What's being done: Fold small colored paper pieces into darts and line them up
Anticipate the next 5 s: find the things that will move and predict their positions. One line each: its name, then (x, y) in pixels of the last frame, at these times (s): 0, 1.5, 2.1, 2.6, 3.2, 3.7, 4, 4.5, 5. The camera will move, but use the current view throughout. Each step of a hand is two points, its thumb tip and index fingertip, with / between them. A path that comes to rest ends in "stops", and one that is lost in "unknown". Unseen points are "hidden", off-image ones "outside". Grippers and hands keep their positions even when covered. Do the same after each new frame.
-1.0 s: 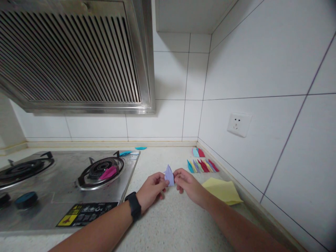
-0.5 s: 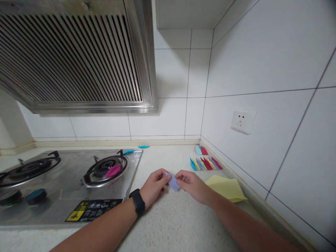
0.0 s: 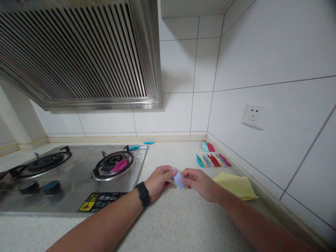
lavender folded paper: (178, 180) (179, 175) (178, 173) (179, 172) (178, 173) (178, 168) (176, 174) (176, 171) (177, 177)
right hand: (180, 181)/(180, 182) (182, 174)/(184, 177) (183, 173)/(185, 177) (183, 172)/(184, 176) (183, 173)/(185, 177) (185, 170)/(182, 169) (182, 180)/(178, 176) (183, 172)/(183, 173) (183, 178)/(184, 179)

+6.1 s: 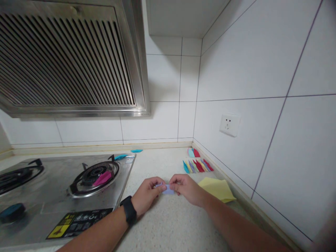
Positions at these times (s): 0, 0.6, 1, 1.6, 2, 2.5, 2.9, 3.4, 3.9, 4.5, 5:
lavender folded paper: (167, 188) (167, 185) (167, 187) (171, 182) (170, 167) (181, 149) (182, 153) (183, 152) stops
left hand: (167, 186)/(166, 189) (168, 186)/(167, 186) (168, 188)/(167, 189) (171, 184)/(169, 188) (168, 165)/(168, 166) (180, 148)/(180, 146) (181, 150)/(179, 148) (180, 156)/(182, 155) (182, 158)/(186, 156) stops
right hand: (169, 186)/(170, 187) (171, 187)/(171, 186) (171, 187)/(171, 187) (174, 181)/(175, 183) (173, 173)/(174, 175) (171, 175)/(173, 177) stops

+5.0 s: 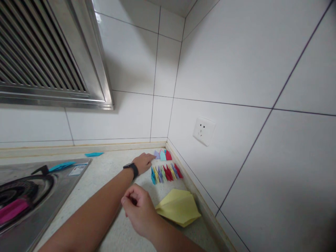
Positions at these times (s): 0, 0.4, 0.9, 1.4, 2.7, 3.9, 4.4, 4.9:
pink folded paper: (13, 209) (13, 209) (13, 209) (18, 203) (125, 189) (128, 194) (130, 189) (126, 190)
left hand: (151, 163)/(157, 157) (135, 166)/(139, 161) outside (0, 214)/(1, 207) (117, 193)/(118, 191) (121, 199)/(121, 207) (119, 197)/(120, 206) (116, 195)/(120, 192)
right hand: (124, 199)/(125, 200) (124, 196)/(127, 201) (120, 199)/(124, 204) (119, 201)/(122, 205) (122, 193)/(124, 197) (129, 186)/(130, 195) (132, 183)/(134, 191) (129, 188)/(131, 192)

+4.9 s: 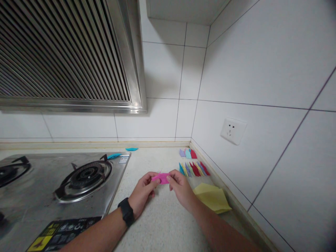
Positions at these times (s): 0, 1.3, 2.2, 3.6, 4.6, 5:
left hand: (160, 179)/(161, 178) (162, 180)/(162, 184) (158, 176)/(160, 180) (161, 180)/(161, 186) stops

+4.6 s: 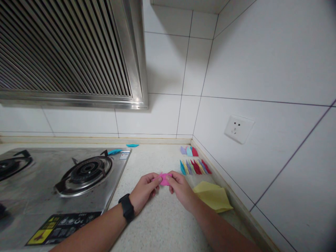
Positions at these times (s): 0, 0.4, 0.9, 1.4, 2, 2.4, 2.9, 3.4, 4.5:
pink folded paper: (165, 179) (164, 180) (164, 179) (164, 178) (163, 174) (163, 174) (163, 172) (176, 145) (185, 151)
left hand: (162, 178)/(162, 184) (162, 178)/(162, 186) (162, 176)/(162, 184) (158, 176)/(158, 181) (156, 172)/(157, 177) (155, 172)/(155, 176) (161, 174)/(161, 175) (174, 144)/(172, 146) (184, 151)/(182, 154)
right hand: (166, 176)/(166, 183) (166, 175)/(166, 182) (166, 175)/(166, 181) (170, 177)/(171, 181) (170, 172)/(170, 177) (170, 172)/(170, 177) (166, 175)/(166, 179) (167, 178)/(171, 184) (173, 175)/(169, 174)

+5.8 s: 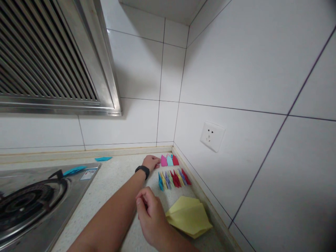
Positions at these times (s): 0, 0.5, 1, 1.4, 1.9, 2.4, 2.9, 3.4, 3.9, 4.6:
blue folded paper dart: (103, 159) (103, 159) (103, 158) (119, 161) (121, 206) (120, 218) (121, 204) (119, 205) (123, 206) (122, 205)
left hand: (161, 159)/(160, 161) (134, 159)/(132, 160) (106, 160)/(104, 156) (118, 163)/(119, 160) (121, 206)/(127, 206) (118, 212)/(120, 225) (111, 209)/(114, 208) (110, 210)/(113, 208) (109, 212)/(115, 209) (107, 210)/(113, 207)
right hand: (139, 197)/(136, 201) (139, 195)/(138, 201) (134, 203)/(133, 209) (132, 207)/(130, 211) (133, 201)/(132, 197) (130, 206)/(129, 200) (131, 203)/(130, 202) (132, 204)/(130, 204) (131, 206)/(129, 204) (134, 203)/(131, 202)

